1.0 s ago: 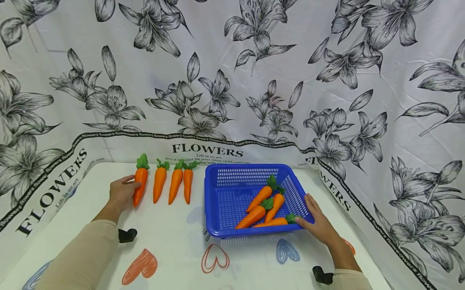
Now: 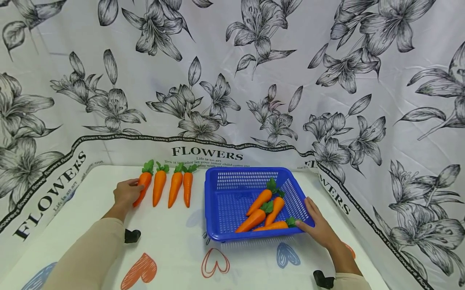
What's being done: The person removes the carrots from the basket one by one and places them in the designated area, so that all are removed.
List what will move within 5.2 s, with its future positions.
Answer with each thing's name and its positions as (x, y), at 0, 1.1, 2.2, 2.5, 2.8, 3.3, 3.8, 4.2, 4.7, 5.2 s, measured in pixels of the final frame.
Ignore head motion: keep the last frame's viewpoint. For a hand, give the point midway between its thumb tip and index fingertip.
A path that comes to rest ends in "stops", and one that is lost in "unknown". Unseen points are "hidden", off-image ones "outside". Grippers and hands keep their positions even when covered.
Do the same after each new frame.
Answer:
left hand: (133, 184) (128, 165) (160, 147) (189, 143) (214, 143) (233, 150) (240, 153) (245, 159) (253, 174) (259, 197)

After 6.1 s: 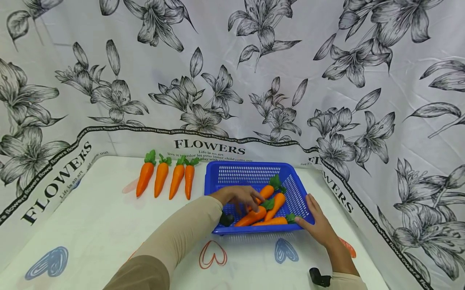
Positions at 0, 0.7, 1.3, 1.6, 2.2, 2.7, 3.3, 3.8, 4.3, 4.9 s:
orange toy carrot with green leaves: (254, 215) (251, 216) (253, 215) (256, 212) (260, 200) (261, 193) (265, 185) (263, 180) (257, 177) (244, 176)
left hand: (258, 209) (252, 217) (255, 215) (257, 212) (264, 195) (263, 185) (266, 175) (264, 168) (256, 163) (243, 160)

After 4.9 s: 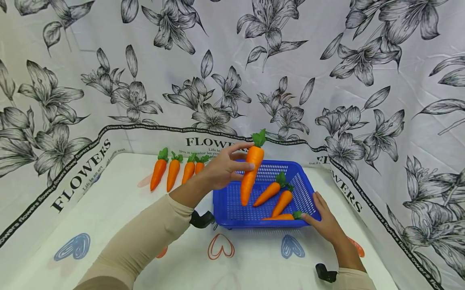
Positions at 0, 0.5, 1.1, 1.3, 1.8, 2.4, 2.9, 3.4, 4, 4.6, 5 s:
orange toy carrot with green leaves: (251, 171) (236, 169) (219, 168) (212, 169) (200, 170) (192, 177) (191, 186) (190, 193) (192, 205) (192, 210) (192, 213)
left hand: (249, 155) (233, 152) (214, 150) (207, 150) (195, 153) (187, 160) (186, 169) (185, 177) (187, 191) (187, 196) (186, 199)

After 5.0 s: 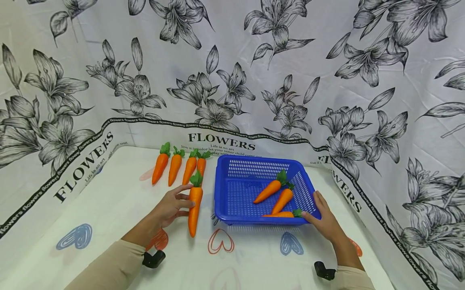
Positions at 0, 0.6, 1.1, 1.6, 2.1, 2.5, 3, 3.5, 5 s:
orange toy carrot with green leaves: (194, 208) (194, 211) (192, 213) (191, 213) (191, 214) (200, 226) stops
left hand: (188, 194) (188, 200) (189, 203) (190, 204) (188, 204) (184, 199) (186, 178) (200, 160) (241, 145)

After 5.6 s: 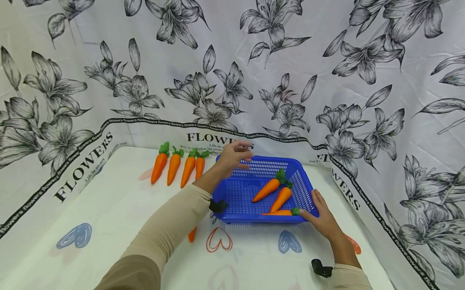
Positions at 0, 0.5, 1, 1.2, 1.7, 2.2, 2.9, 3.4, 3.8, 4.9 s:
left hand: (248, 150) (251, 154) (255, 157) (256, 158) (261, 166) (265, 172) (269, 175) (269, 182) (268, 187) (270, 183)

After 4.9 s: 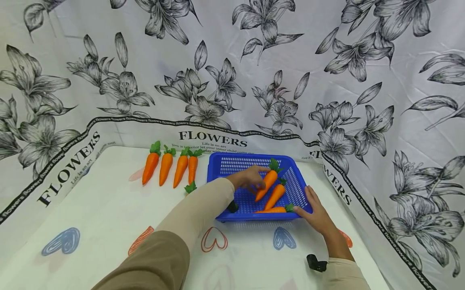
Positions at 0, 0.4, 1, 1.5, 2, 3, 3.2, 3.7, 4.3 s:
orange toy carrot with green leaves: (267, 183) (271, 179) (276, 174) (281, 175) (279, 172) (260, 167) (257, 167) (243, 168) (230, 168)
left hand: (264, 181) (267, 177) (272, 171) (276, 170) (274, 166) (252, 159) (248, 160) (235, 159) (219, 159)

